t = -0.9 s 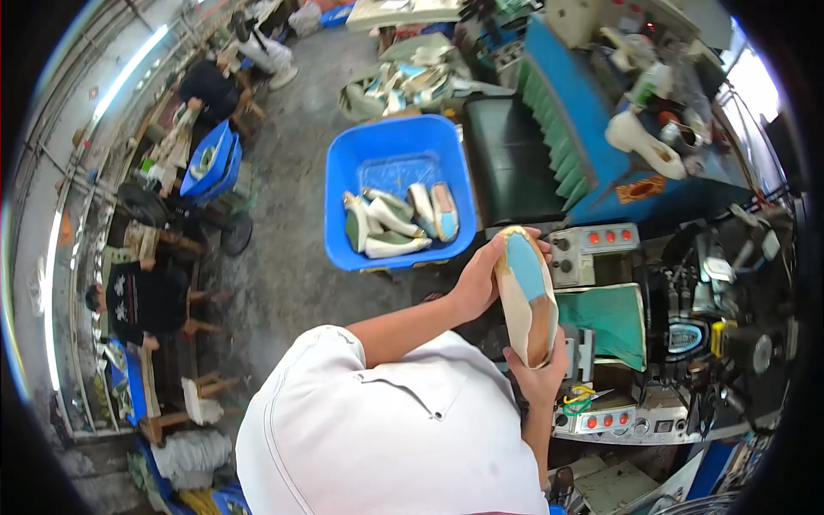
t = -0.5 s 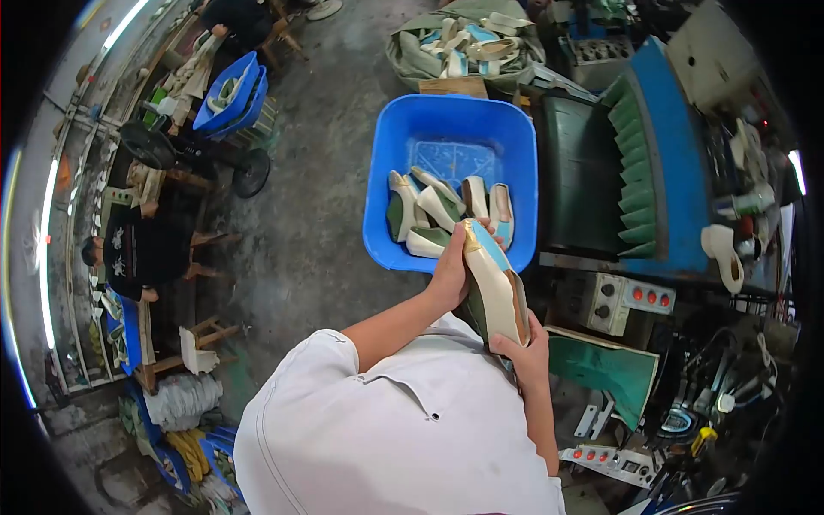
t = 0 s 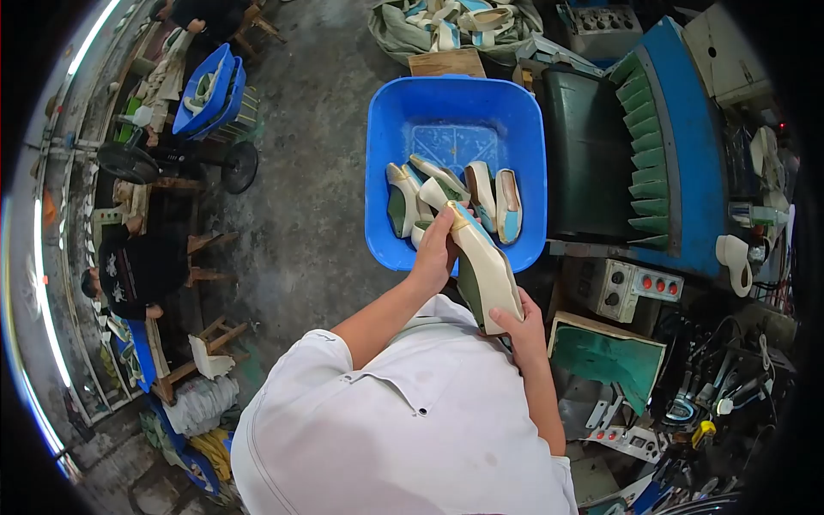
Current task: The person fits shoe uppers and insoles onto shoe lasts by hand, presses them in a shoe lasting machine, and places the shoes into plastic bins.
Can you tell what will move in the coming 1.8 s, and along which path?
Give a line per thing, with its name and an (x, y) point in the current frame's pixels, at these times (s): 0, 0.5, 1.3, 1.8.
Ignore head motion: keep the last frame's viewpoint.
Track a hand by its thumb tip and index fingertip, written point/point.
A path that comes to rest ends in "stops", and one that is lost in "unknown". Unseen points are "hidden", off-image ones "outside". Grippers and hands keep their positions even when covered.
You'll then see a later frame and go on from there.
cream shoe with blue insole and green last: (485, 268) (416, 210) hidden hidden
left hand: (443, 206)/(467, 205) (407, 180)/(407, 179) (624, 449)/(649, 445) (584, 483)/(605, 485)
right hand: (491, 310)/(496, 289) (540, 382)/(552, 374) (485, 512)/outside (509, 514)/(507, 512)

